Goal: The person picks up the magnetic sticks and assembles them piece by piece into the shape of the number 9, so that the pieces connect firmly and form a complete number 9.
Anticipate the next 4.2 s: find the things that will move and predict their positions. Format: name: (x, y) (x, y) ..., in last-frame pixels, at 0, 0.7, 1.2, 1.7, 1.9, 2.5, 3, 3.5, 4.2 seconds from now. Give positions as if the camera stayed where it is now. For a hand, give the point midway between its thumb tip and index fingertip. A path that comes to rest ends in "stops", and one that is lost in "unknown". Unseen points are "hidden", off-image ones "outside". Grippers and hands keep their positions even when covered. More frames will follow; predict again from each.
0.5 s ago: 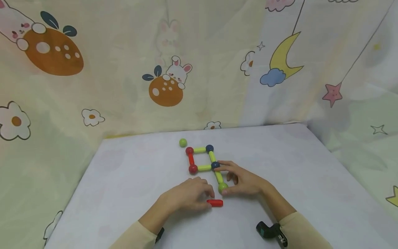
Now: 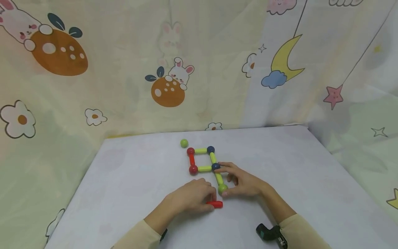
red magnetic stick: (215, 204) (205, 194) (206, 192) stops
left hand: (214, 208) (205, 198) (205, 196) (210, 193) (210, 193) (208, 194) (199, 165) (191, 152) (186, 146)
right hand: (220, 183) (219, 184) (219, 185) (218, 184) (218, 184) (216, 185) (212, 188) (211, 194) (212, 196)

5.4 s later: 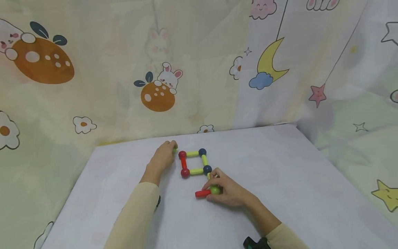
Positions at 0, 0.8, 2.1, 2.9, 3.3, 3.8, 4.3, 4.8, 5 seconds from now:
green magnetic ball: (175, 149) (165, 162) (181, 190) (189, 195) stops
left hand: (175, 152) (168, 163) (185, 191) (193, 197) (193, 197) (193, 197) stops
right hand: (206, 196) (205, 195) (205, 195) (206, 195) (206, 195) (205, 195) (208, 181) (214, 179) (214, 179)

